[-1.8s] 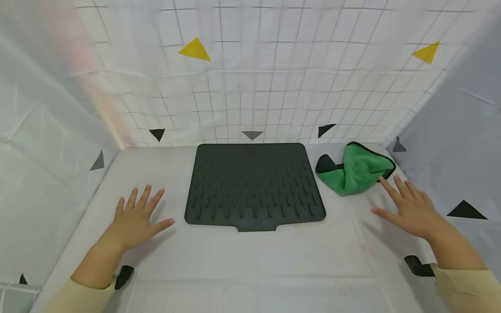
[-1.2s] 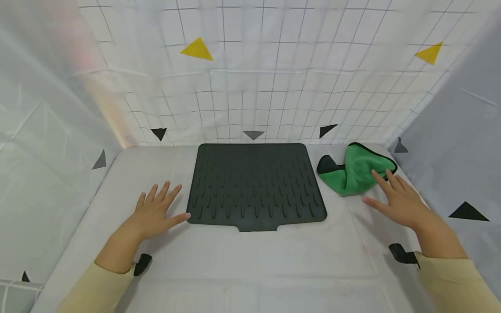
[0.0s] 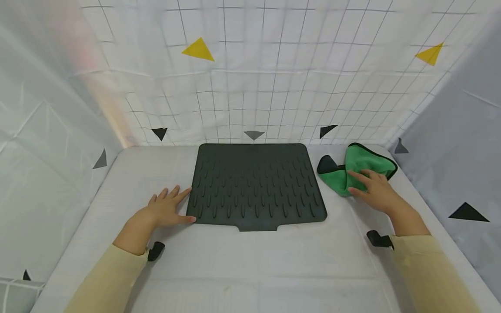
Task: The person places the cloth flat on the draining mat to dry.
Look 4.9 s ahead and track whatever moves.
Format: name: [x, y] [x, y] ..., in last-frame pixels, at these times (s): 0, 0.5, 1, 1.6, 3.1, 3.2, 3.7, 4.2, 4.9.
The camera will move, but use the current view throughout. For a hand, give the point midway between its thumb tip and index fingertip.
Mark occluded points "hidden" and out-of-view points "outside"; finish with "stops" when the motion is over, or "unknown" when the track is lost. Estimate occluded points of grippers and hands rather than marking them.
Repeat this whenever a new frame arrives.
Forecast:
green cloth with black trim: [358, 171] [357, 171] [357, 170] [357, 173] [351, 175] [348, 177] [334, 168] [315, 159] [277, 156]
right hand: [354, 180] [353, 180] [355, 184] [354, 187] [362, 162] [362, 159] [356, 148] [334, 135] [292, 132]

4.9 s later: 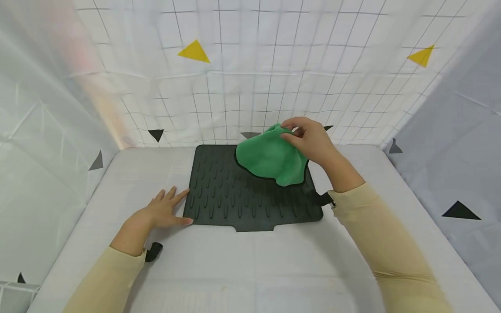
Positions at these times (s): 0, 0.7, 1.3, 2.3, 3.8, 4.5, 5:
green cloth with black trim: [273, 156] [251, 177] [250, 179] [252, 177] stops
right hand: [287, 133] [260, 154] [262, 157] [290, 160] [292, 173] [289, 179] [300, 174]

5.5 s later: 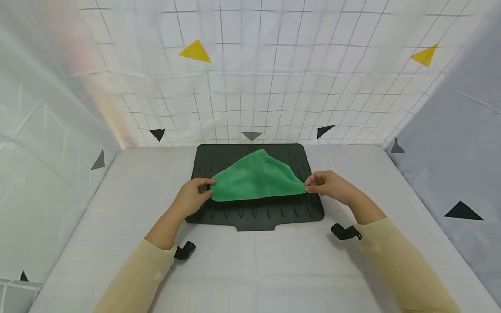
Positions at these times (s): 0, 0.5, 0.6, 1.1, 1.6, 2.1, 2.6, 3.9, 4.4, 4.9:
green cloth with black trim: [257, 179] [257, 184] [257, 183] [257, 182] [259, 179] [261, 175] [261, 185] stops
left hand: [220, 188] [220, 193] [220, 190] [221, 179] [223, 175] [217, 174] [223, 191] [219, 180] [224, 179] [221, 173]
right hand: [311, 188] [307, 196] [305, 191] [298, 175] [302, 164] [310, 163] [307, 184] [307, 173] [299, 170] [312, 163]

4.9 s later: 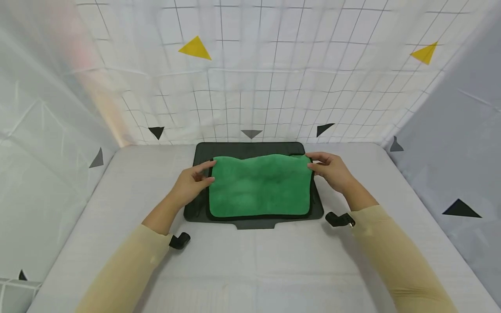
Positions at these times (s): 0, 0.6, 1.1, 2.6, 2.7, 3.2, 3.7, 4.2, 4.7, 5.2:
left hand: [221, 171] [222, 188] [225, 167] [223, 150] [223, 152] [223, 156] [223, 157] [223, 167] [223, 180] [219, 190]
right hand: [311, 160] [309, 178] [304, 164] [300, 150] [300, 152] [297, 154] [296, 155] [299, 165] [303, 173] [309, 182]

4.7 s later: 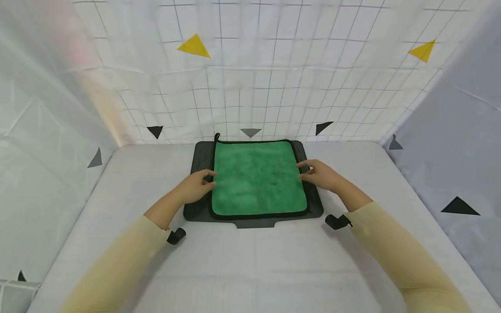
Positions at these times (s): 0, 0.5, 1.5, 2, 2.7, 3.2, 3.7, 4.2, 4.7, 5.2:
left hand: [222, 179] [218, 189] [221, 199] [217, 199] [217, 205] [217, 205] [217, 205] [221, 192] [222, 198] [223, 187]
right hand: [303, 171] [308, 180] [304, 192] [304, 194] [303, 196] [303, 197] [304, 197] [298, 184] [295, 194] [297, 181]

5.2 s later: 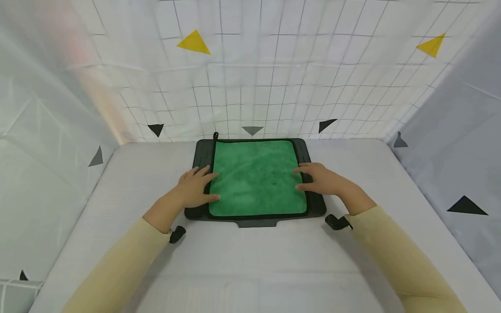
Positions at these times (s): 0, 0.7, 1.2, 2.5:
left hand: [224, 186] [252, 180] [241, 178] [236, 153]
right hand: [300, 180] [262, 171] [278, 174] [285, 153]

